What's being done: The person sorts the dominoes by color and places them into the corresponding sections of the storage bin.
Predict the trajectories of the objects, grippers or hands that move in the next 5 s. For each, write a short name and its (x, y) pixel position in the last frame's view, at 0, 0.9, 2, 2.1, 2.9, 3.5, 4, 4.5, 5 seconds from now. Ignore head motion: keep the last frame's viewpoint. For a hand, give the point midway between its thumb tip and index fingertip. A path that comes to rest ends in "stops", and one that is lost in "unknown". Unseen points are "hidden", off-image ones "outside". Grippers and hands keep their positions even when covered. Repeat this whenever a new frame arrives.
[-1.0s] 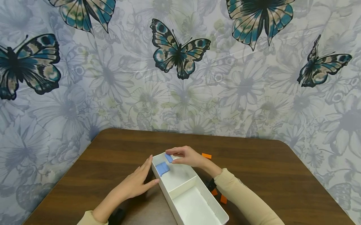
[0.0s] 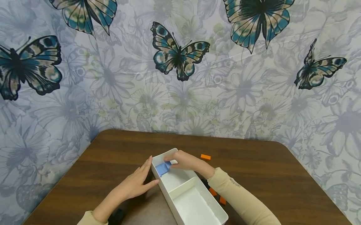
blue domino: (168, 164) (163, 182) (164, 182) (165, 183) (164, 184) (162, 182) hidden hidden hidden
right hand: (166, 166) (160, 182) (160, 179) (162, 178) (164, 183) (164, 184) (164, 186) (164, 182) (162, 180)

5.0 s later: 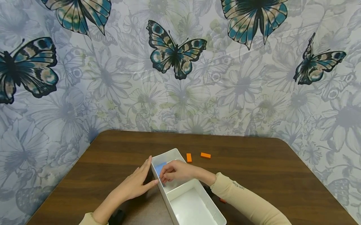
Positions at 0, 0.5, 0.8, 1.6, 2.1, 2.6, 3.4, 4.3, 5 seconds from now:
orange domino: hidden (211, 187) (211, 187) (211, 187) (210, 186) (208, 183) (188, 187) (174, 212) (173, 212)
right hand: (161, 180) (179, 159) (204, 158) (212, 182) (210, 187) (208, 184) (189, 188) (174, 215) (173, 216)

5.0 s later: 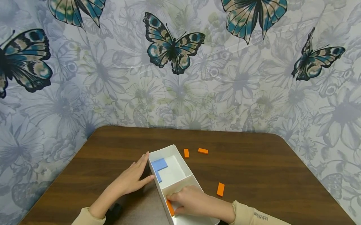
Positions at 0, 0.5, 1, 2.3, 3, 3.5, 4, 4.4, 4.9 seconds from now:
orange domino: (221, 189) (221, 189) (221, 189) (221, 189) (221, 189) (221, 189) (219, 189) (215, 189) (211, 188)
right hand: (170, 211) (173, 207) (172, 209) (172, 201) (207, 169) (221, 181) (219, 186) (217, 187) (214, 187)

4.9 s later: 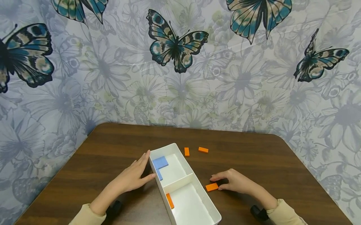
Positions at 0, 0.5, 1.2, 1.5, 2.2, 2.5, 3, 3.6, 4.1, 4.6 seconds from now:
orange domino: (212, 187) (209, 184) (196, 176) (188, 180) (176, 200) (177, 205) (177, 199) stops
right hand: (215, 187) (213, 185) (200, 177) (192, 183) (180, 201) (180, 207) (180, 202) (181, 202) (178, 200) (176, 197)

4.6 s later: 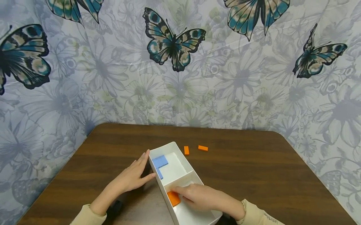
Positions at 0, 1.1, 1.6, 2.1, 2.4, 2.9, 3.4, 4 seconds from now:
orange domino: (203, 148) (203, 148) (203, 148) (201, 147) (200, 147) (198, 144) (188, 159) (184, 173)
right hand: (176, 196) (194, 163) (207, 142) (208, 143) (206, 144) (203, 142) (192, 155) (190, 168)

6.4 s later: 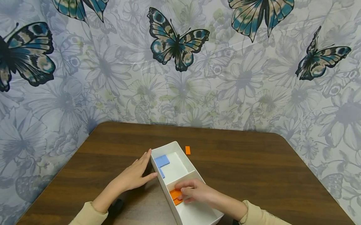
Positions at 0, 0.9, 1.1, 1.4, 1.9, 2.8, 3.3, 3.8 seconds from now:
orange domino: (177, 194) (181, 193) (180, 192) (182, 191) stops
right hand: (177, 192) (180, 197) (181, 200) (182, 201) (181, 199) (183, 195) (184, 195) (185, 191)

